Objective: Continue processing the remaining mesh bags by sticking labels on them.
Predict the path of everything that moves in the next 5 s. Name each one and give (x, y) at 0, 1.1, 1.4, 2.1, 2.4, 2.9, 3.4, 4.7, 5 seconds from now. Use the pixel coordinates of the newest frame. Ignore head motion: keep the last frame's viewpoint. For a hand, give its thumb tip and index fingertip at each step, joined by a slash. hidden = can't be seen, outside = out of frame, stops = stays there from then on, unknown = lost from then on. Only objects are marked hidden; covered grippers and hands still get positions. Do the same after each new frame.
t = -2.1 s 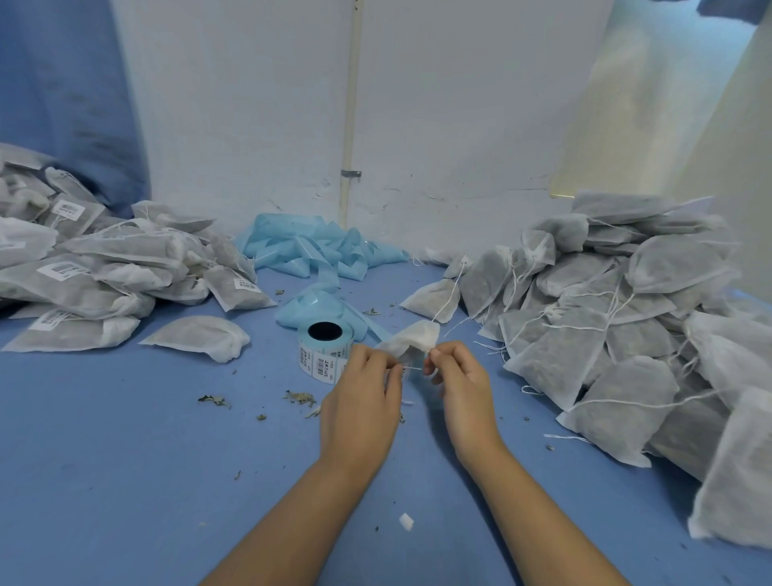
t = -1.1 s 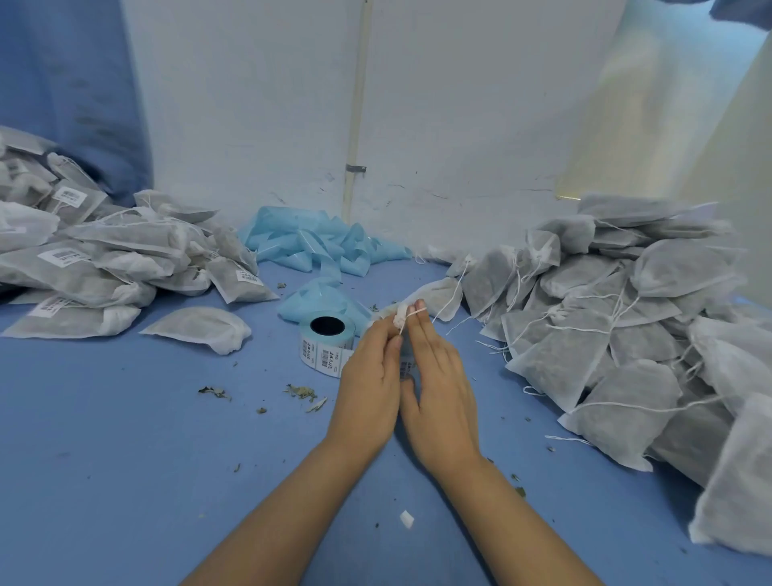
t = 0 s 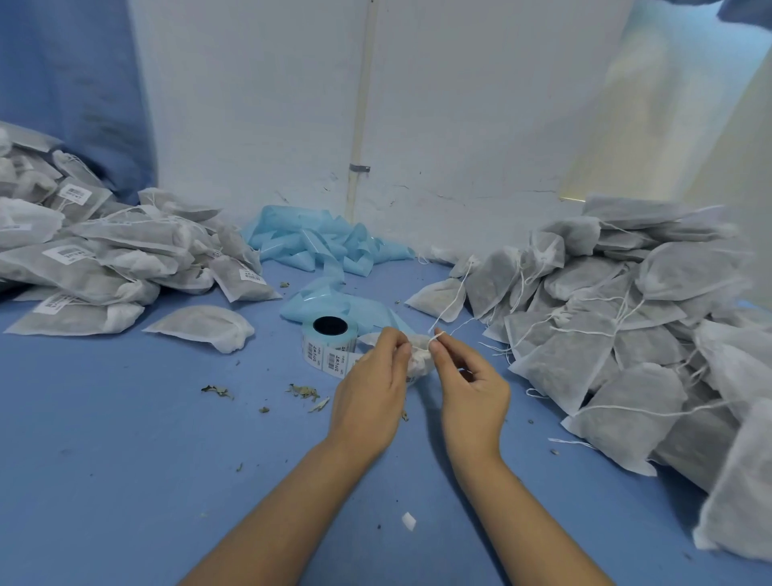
white mesh drawstring bag: (408, 353) (401, 338) (394, 332) (392, 331) (391, 331) (390, 331) (388, 336) (379, 326) (385, 315)
left hand: (408, 342)/(410, 358) (407, 341)/(421, 348) (399, 341)/(409, 348) (384, 336)/(397, 340) (381, 338)/(396, 342) (380, 337)/(395, 339) (370, 329)/(382, 334) (339, 305)/(342, 302) (342, 296)/(351, 299)
right hand: (434, 342)/(439, 330) (414, 352)/(409, 349) (423, 354)/(427, 350) (402, 374)/(402, 376) (435, 330)/(413, 369) (387, 367)/(388, 378) (413, 357)/(415, 362) (405, 353)/(419, 350) (409, 340)/(414, 339)

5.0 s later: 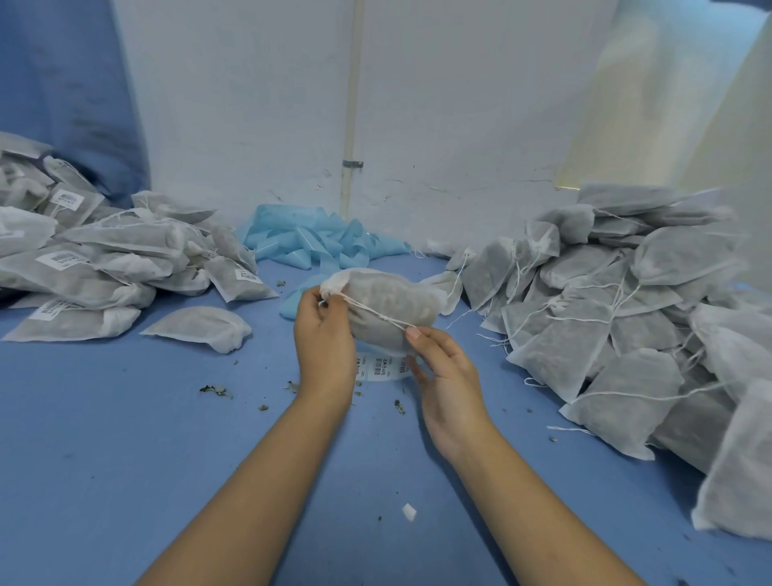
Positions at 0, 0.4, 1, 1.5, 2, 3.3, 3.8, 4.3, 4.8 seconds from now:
white mesh drawstring bag: (380, 309) (385, 313) (376, 344) (371, 386) (371, 389) (356, 332) (367, 334) (401, 332) (403, 336)
white barcode label: hidden hidden hidden (408, 359) hidden (371, 345) (379, 358) (402, 359) (403, 352)
left hand: (337, 292)/(345, 295) (395, 315)/(376, 309) (371, 335)/(369, 317) (356, 366)/(351, 374) (361, 382)/(367, 375) (363, 331)/(356, 309) (370, 331)/(367, 310) (408, 354)/(402, 337) (401, 348)/(402, 360)
right hand: (405, 333)/(410, 332) (410, 333)/(414, 332) (402, 374)/(393, 331) (422, 365)/(423, 350) (405, 360)/(395, 357) (380, 359)/(375, 346) (382, 358)/(397, 313) (402, 353)/(405, 343) (412, 341)/(400, 341)

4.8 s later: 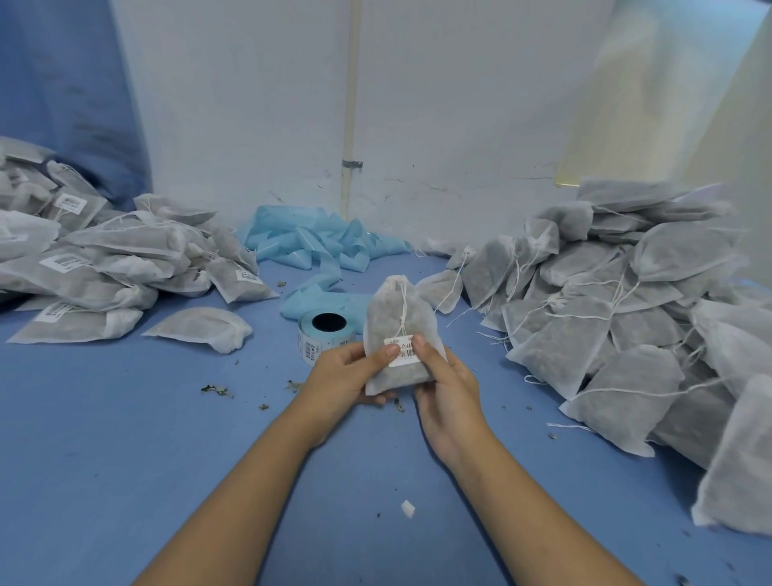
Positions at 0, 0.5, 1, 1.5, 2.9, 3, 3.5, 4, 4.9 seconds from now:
white mesh drawstring bag: (402, 335) (214, 258) stops
white mesh drawstring bag: (563, 347) (563, 347) (571, 337) (533, 334) (463, 334) (465, 336) (450, 326) (425, 333) (417, 332)
left hand: (399, 347)/(401, 359) (368, 331)/(344, 297) (423, 362)/(445, 342) (403, 369)/(427, 357) (403, 359)/(413, 345) (410, 359)/(419, 350) (406, 359)/(406, 370) (394, 365)/(411, 357) (405, 370)/(412, 372)
right hand: (410, 340)/(399, 340) (419, 347)/(420, 336) (518, 356)/(558, 322) (527, 361)/(522, 342) (441, 329)/(428, 347) (441, 329)/(426, 350) (423, 343)/(413, 350) (403, 360)/(395, 377) (417, 353)/(412, 354)

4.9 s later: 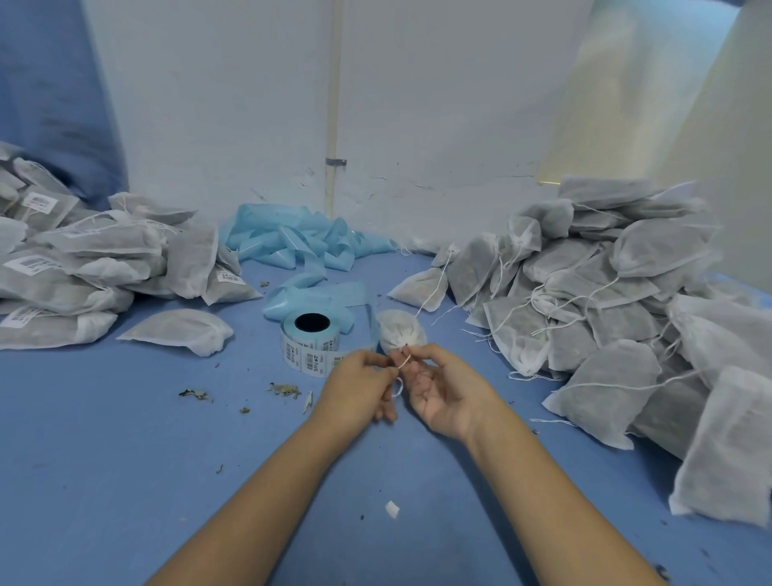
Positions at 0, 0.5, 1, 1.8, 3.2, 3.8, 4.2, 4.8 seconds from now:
white mesh drawstring bag: (401, 331) (388, 326) (359, 308) (383, 333) (383, 320) (382, 320) (379, 321) (368, 308)
left hand: (389, 369)/(397, 371) (373, 347)/(366, 353) (385, 353)/(387, 363) (414, 364)/(422, 361) (384, 341)/(392, 347) (380, 337)/(386, 342) (381, 364)/(385, 339) (363, 326)/(363, 300)
right hand: (401, 352)/(396, 353) (397, 347)/(396, 358) (401, 364)/(394, 313) (432, 332)/(432, 316) (405, 343)/(403, 343) (423, 344)/(417, 340) (423, 345)/(417, 342) (412, 343)/(428, 339)

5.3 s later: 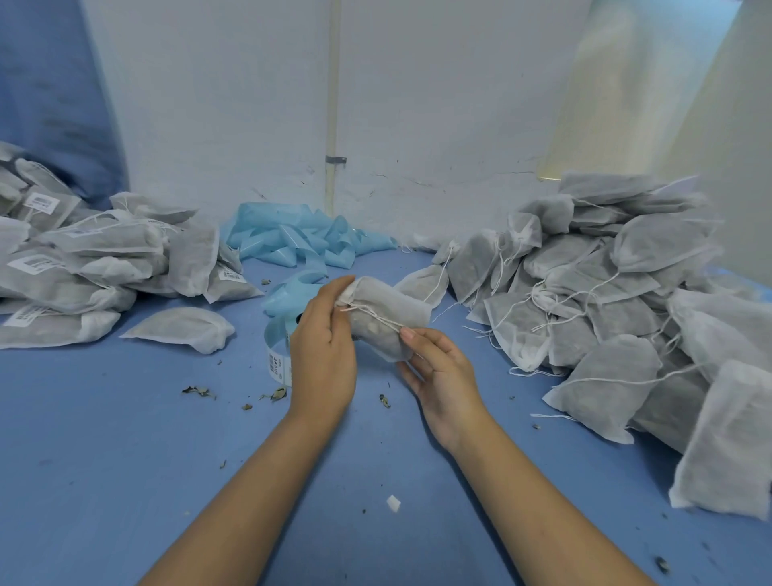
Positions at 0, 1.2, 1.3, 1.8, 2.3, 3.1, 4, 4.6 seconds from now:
white mesh drawstring bag: (384, 317) (356, 323) (354, 323) (360, 370) (360, 385) (369, 393) (371, 394) (371, 372)
roll of barcode labels on blue backing: (287, 338) (287, 338) (287, 338) (287, 338) (308, 336) (316, 342) stops
white barcode label: hidden hidden hidden hidden (397, 351) (394, 346) (400, 345) (432, 334)
left hand: (336, 307)/(355, 277) (340, 300)/(330, 289) (334, 303)/(330, 293) (348, 330)/(364, 333) (353, 344)/(361, 355) (358, 369)/(389, 351) (364, 366)/(396, 348) (360, 345)/(378, 331)
right hand: (397, 335)/(405, 335) (363, 361)/(365, 343) (359, 372)/(367, 330) (377, 362)/(369, 351) (418, 345)/(410, 342) (398, 352)/(396, 344) (407, 345)/(403, 333) (450, 333)/(447, 326)

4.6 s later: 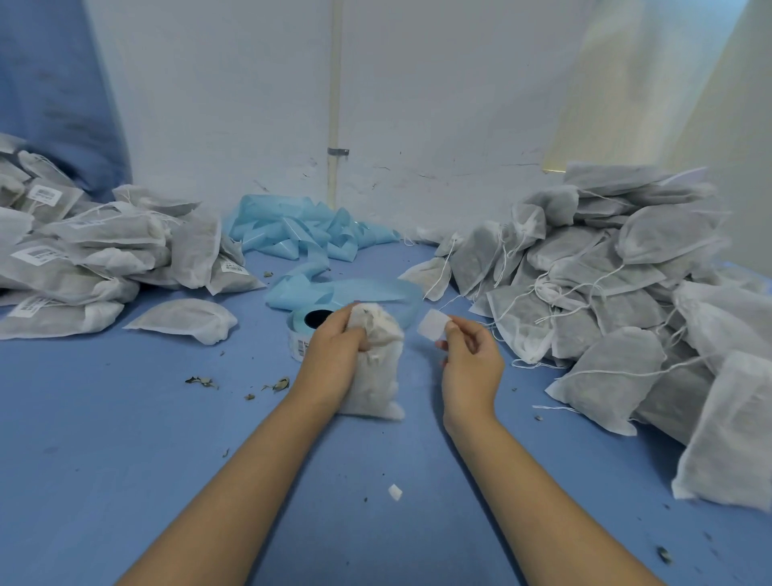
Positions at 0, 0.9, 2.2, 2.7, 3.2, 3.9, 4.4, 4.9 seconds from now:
white mesh drawstring bag: (373, 362) (342, 310) (389, 306) (199, 236) (183, 258) stops
white mesh drawstring bag: (522, 323) (522, 323) (522, 323) (522, 323) (522, 323) (518, 314) (423, 327) (417, 326)
white barcode label: (434, 325) (365, 321) (390, 323) (288, 285) (181, 245) stops
left hand: (362, 336)/(380, 322) (342, 293)/(325, 269) (386, 304)/(398, 322) (334, 279)/(288, 273) (404, 321)/(402, 287) (439, 363)/(467, 358) (392, 337)/(401, 345) (395, 352)/(405, 357)
right hand: (452, 325)/(449, 317) (370, 341)/(360, 333) (401, 313)/(392, 313) (410, 316)/(397, 323) (441, 338)/(436, 310) (483, 346)/(500, 331) (436, 341)/(414, 331) (421, 347)/(401, 342)

